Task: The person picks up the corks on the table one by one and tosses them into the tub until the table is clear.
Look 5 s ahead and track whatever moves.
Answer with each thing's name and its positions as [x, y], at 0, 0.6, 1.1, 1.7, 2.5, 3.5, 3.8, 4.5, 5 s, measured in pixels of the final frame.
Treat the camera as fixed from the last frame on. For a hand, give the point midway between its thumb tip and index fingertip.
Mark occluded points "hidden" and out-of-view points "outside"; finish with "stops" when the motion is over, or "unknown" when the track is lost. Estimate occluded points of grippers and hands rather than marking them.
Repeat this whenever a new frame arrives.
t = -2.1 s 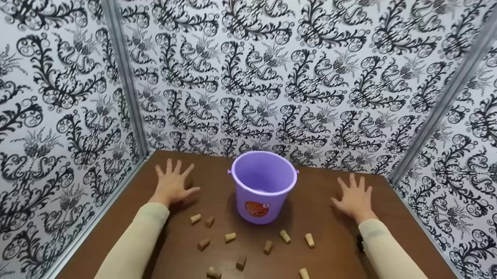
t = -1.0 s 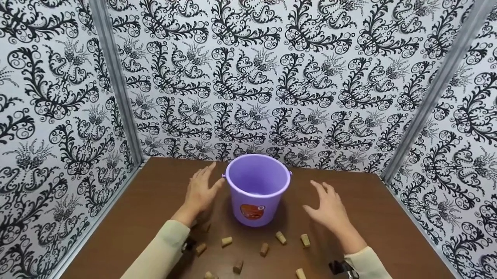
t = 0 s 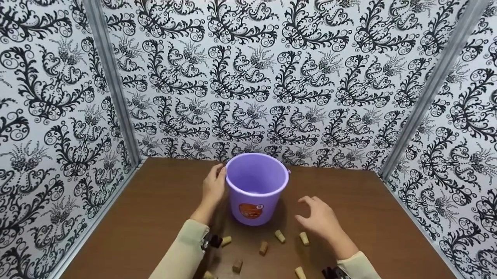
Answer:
right hand: [299, 212] [307, 209] [303, 213] [300, 221] [301, 237] [303, 242] [305, 242] [304, 239] [303, 233]

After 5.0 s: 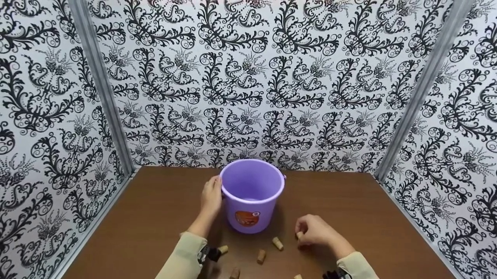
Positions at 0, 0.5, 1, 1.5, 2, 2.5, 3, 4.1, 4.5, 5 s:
light tan cork: [301, 236] [311, 216] [312, 203] [318, 192] [314, 182] [300, 173] [295, 168] [273, 167] [266, 167] [259, 170]
right hand: [301, 239] [310, 220] [312, 205] [316, 192] [313, 180] [299, 172] [294, 168] [272, 168] [266, 168] [259, 171]

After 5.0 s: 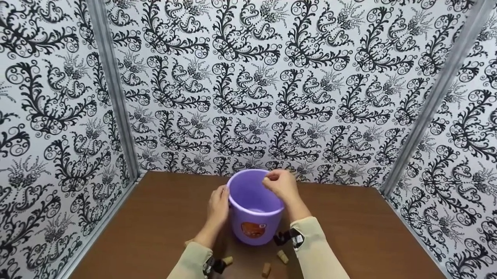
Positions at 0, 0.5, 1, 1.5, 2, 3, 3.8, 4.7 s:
light tan cork: [266, 181] [264, 183] [245, 207] hidden hidden hidden hidden hidden
right hand: [266, 182] [263, 184] [266, 179] [279, 181] [292, 205] [296, 240] [305, 262] outside

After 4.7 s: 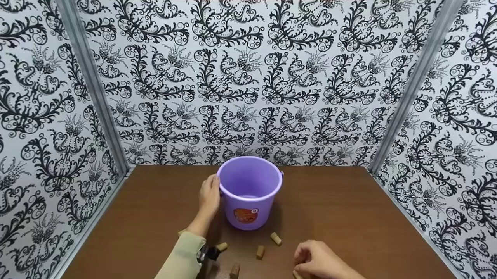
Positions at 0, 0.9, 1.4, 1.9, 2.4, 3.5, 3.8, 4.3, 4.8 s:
light tan cork: [297, 275] hidden hidden [299, 275] [294, 250] [293, 206] [289, 196] [281, 184] [278, 177]
right hand: [297, 268] [294, 276] [295, 278] [295, 271] [291, 245] [291, 202] [287, 193] [283, 180] [280, 172]

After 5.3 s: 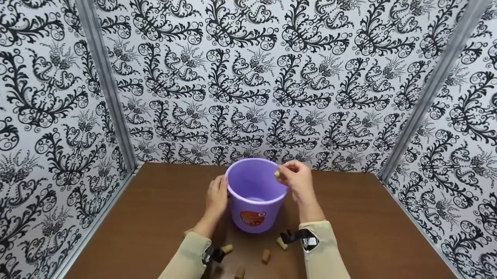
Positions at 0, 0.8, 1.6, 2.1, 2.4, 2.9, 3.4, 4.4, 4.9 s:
light tan cork: [277, 174] [268, 168] [263, 188] [247, 197] stops
right hand: [282, 170] [271, 165] [272, 166] [277, 168] [280, 171] [286, 183] [285, 202] [283, 223] [283, 223]

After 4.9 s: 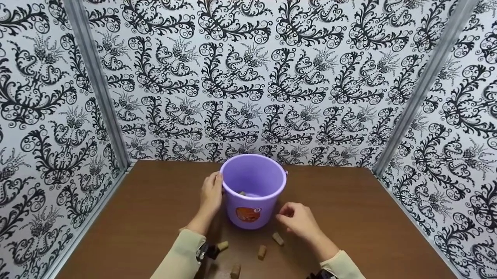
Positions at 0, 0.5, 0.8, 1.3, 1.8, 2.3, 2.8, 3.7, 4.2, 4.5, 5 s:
light tan cork: [278, 239] [278, 239] [278, 239] [278, 239] [279, 241] [277, 239] [279, 235] [283, 226] [281, 225] [284, 222] [283, 219]
right hand: [279, 219] [278, 225] [277, 227] [275, 234] [275, 236] [276, 237] [278, 239] [285, 229] [282, 228] [284, 226] [282, 223]

